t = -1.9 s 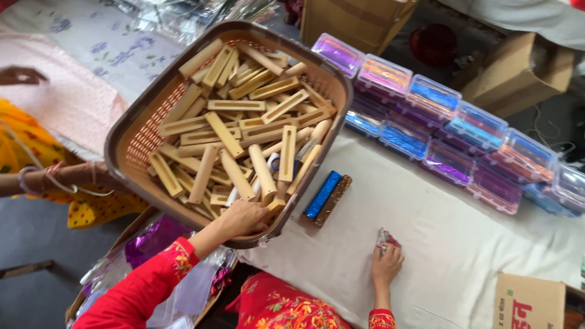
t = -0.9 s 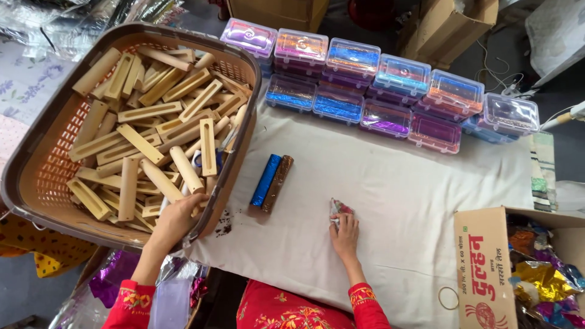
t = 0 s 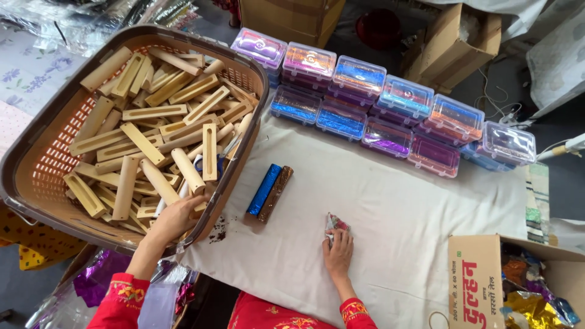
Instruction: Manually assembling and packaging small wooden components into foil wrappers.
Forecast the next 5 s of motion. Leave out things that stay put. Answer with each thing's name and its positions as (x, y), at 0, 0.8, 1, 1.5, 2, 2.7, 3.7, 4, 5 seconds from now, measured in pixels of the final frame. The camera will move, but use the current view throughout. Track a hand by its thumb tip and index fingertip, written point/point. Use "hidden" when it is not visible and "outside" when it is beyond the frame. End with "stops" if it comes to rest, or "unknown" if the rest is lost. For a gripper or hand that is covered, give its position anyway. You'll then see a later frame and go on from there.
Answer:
small crumpled red and silver tube: (335, 226) (335, 228) (335, 230) (335, 225) (334, 227) (334, 230) (386, 260) stops
slotted wooden piece: hidden hidden hidden hidden hidden (173, 187) (344, 251) stops
left hand: (203, 220)/(208, 200) (208, 200)/(212, 189) (202, 207)/(213, 196) (185, 202)/(175, 192) (200, 197)/(194, 184) (174, 196)/(159, 194) (325, 255)/(327, 236) (320, 261)/(322, 246) (321, 261)/(323, 246)
right hand: (328, 240)/(330, 233) (328, 241)/(331, 234) (328, 241)/(330, 234) (328, 237)/(330, 231) (327, 238)/(330, 232) (327, 243)/(330, 236) (383, 265)/(387, 266) stops

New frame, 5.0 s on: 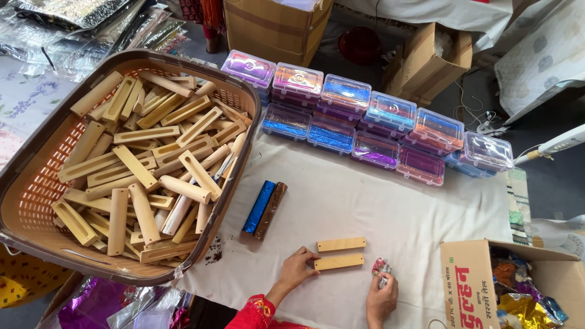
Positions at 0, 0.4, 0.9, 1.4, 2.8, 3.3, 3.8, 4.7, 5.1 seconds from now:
small crumpled red and silver tube: (381, 269) (381, 270) (335, 252) (341, 260) (331, 260) (331, 260) (332, 267) (345, 264) (333, 265)
slotted wooden piece: (339, 262) (344, 261) (347, 263) (348, 264) (351, 260) (350, 262) (350, 261) (350, 266) (353, 266)
left hand: (318, 274)/(319, 259) (324, 269)/(323, 258) (323, 261)/(324, 270) (324, 263)/(326, 265) stops
right hand: (380, 275)/(383, 274) (381, 274)/(384, 274) (338, 265)/(339, 256) (345, 282)/(343, 262) (336, 274)/(337, 264) (336, 274)/(338, 265) (339, 271)/(341, 262) (346, 276)/(348, 266) (338, 276)/(340, 267)

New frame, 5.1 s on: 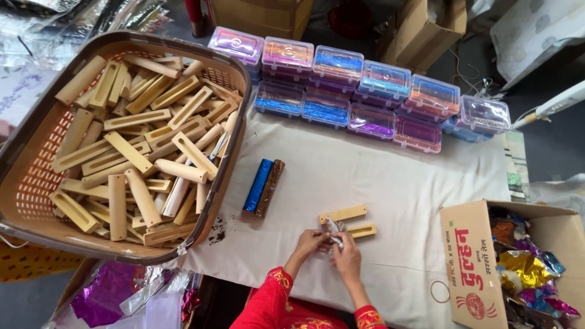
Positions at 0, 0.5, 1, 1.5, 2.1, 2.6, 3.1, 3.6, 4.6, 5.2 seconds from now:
small crumpled red and silver tube: (334, 232) (346, 228) (344, 228) (341, 226) (333, 234) (338, 236) (343, 230) (345, 228) (356, 233) (363, 219)
right hand: (340, 242)/(341, 233) (347, 239)/(348, 228) (343, 240)/(345, 224) (348, 245)/(340, 222) (340, 240)/(339, 235) (346, 245)/(345, 234) (351, 250)/(343, 224) (349, 244)/(344, 222) (356, 241)/(350, 232) (360, 240)/(358, 216)

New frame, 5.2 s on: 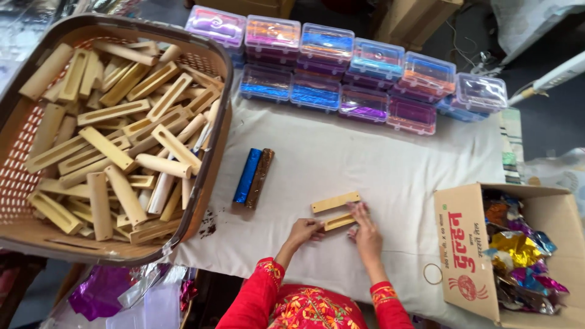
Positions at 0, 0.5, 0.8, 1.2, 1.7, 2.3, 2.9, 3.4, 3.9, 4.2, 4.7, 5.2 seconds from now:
small crumpled red and silver tube: (357, 208) (364, 209) (368, 225) (363, 222) (350, 212) (353, 208) (357, 206) (357, 206) (354, 209) (339, 216) (341, 217) (358, 211)
left hand: (322, 222)/(324, 226) (324, 222)/(324, 225) (321, 222)/(318, 218) (318, 233)/(315, 217) (318, 219)/(321, 216) stops
right hand: (354, 230)/(352, 206) (361, 233)/(357, 210) (361, 243)/(369, 226) (365, 233)/(366, 218) (353, 228)/(345, 211) (351, 227)/(346, 209) (350, 224)/(346, 209) (351, 224)/(349, 205) (348, 227)/(342, 211) (344, 232)/(334, 215) (344, 235)/(337, 225) (351, 230)/(348, 214)

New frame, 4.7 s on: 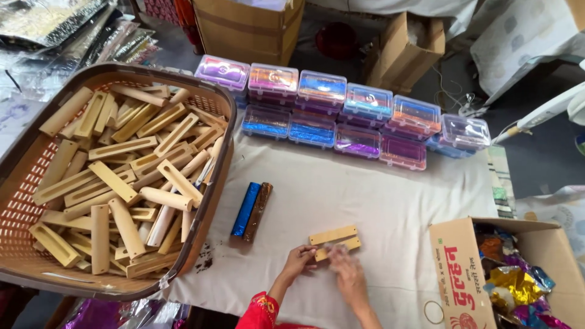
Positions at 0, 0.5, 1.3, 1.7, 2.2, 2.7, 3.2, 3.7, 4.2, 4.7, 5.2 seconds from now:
small crumpled red and silver tube: (336, 251) (354, 245) (333, 251) (323, 252) (348, 245) (353, 240) (355, 244) (347, 245) (342, 246) (349, 243) (352, 241)
right hand: (340, 269)/(333, 259) (347, 264)/(343, 247) (338, 266)/(328, 252) (331, 271)/(320, 252) (348, 263)/(341, 245) (349, 257)/(342, 239) (346, 262)/(340, 249) (343, 262)/(337, 242) (341, 259)/(336, 239) (347, 256)/(342, 237) (350, 255)/(343, 237)

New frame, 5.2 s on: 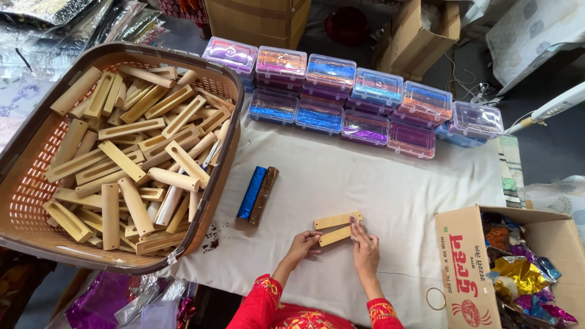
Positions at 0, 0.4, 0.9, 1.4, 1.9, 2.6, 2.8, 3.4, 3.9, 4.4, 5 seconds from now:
small crumpled red and silver tube: (357, 228) (351, 229) (356, 230) (359, 229) (357, 228) (352, 225) (327, 238) (370, 240) (368, 235) (361, 228) (344, 230)
left hand: (319, 235)/(323, 234) (317, 235)/(321, 233) (316, 236)/(320, 234) (316, 237)/(320, 235) (316, 235)/(320, 233) (319, 240)/(320, 233) (319, 241)/(320, 234) (320, 252)/(318, 239) (323, 243)/(321, 233) stops
right hand: (355, 242)/(349, 223) (353, 245)/(345, 224) (354, 244)/(348, 227) (357, 245)/(350, 225) (356, 242)/(349, 224) (350, 242)/(345, 224) (334, 251)/(327, 232) (372, 250)/(374, 235) (365, 239)/(367, 232) (352, 238)/(352, 230) (342, 240)/(341, 229)

